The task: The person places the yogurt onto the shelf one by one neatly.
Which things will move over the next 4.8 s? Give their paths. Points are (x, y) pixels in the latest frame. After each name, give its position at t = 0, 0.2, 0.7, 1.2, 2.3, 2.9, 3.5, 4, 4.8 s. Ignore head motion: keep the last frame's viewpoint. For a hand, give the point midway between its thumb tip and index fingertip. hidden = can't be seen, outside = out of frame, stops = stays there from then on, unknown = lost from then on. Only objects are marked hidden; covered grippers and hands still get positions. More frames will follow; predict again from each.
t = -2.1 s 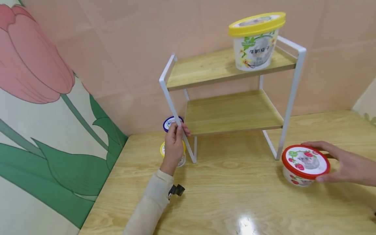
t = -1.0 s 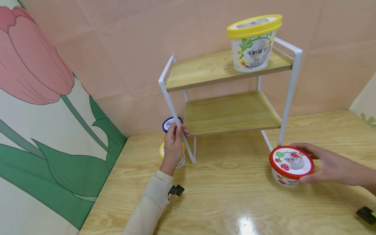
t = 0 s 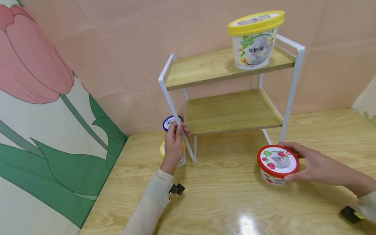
red-lidded yogurt cup: (277, 165) (274, 165) (266, 164) (265, 164) (269, 159) (276, 155) (280, 149) (282, 141) (279, 129)
right hand: (289, 162) (285, 162) (277, 161) (276, 160) (278, 156) (287, 151) (292, 145) (295, 137) (291, 125)

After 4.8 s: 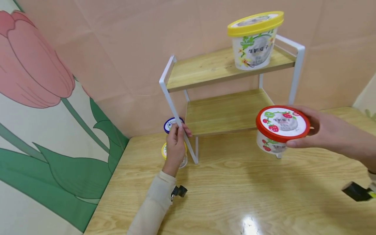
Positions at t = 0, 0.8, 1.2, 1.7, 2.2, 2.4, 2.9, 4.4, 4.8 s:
red-lidded yogurt cup: (281, 129) (264, 118) (257, 114) (250, 108) (248, 107) stops
right hand: (293, 126) (275, 115) (269, 106) (262, 97) (261, 97) (260, 98) (269, 118) (291, 119) (290, 111)

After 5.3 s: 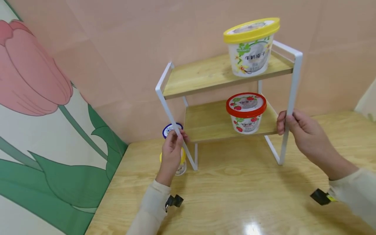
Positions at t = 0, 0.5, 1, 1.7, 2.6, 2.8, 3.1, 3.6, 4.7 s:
yellow-lidded yogurt cup: (175, 161) (175, 161) (173, 159) (174, 161) (177, 171) (180, 173) (180, 174) (181, 174) (197, 178)
left hand: (190, 134) (180, 147) (178, 154) (178, 158) (182, 168) (184, 170) (184, 170) (186, 171) (202, 174)

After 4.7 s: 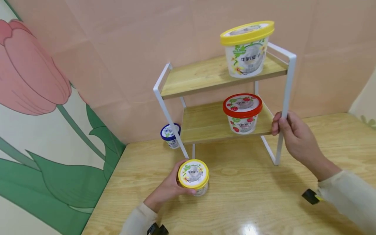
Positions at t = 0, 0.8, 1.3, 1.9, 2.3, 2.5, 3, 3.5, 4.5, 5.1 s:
yellow-lidded yogurt cup: (194, 178) (196, 178) (195, 175) (195, 173) (193, 169) (193, 168) (189, 160) (186, 153) (177, 134) (171, 119)
left hand: (199, 174) (199, 173) (199, 172) (198, 169) (197, 165) (196, 163) (192, 156) (190, 150) (181, 130) (173, 113)

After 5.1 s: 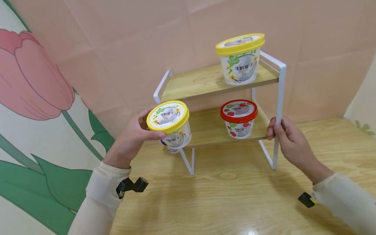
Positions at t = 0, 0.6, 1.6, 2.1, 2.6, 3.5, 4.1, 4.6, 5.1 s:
yellow-lidded yogurt cup: (170, 124) (168, 97) (179, 83) (182, 77) (183, 74) stops
left hand: (172, 119) (168, 93) (179, 72) (183, 66) (184, 61) (184, 61) (168, 75) (173, 108) (186, 141)

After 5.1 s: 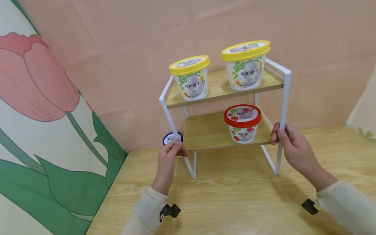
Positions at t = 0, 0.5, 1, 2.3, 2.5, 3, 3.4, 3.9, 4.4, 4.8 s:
blue-lidded yogurt cup: (173, 142) (173, 142) (173, 142) (175, 144) (176, 147) (176, 155) (177, 162) (178, 170) (178, 177) (179, 176)
left hand: (190, 145) (189, 157) (180, 153) (179, 144) (180, 146) (179, 154) (180, 160) (181, 169) (180, 176) (178, 175)

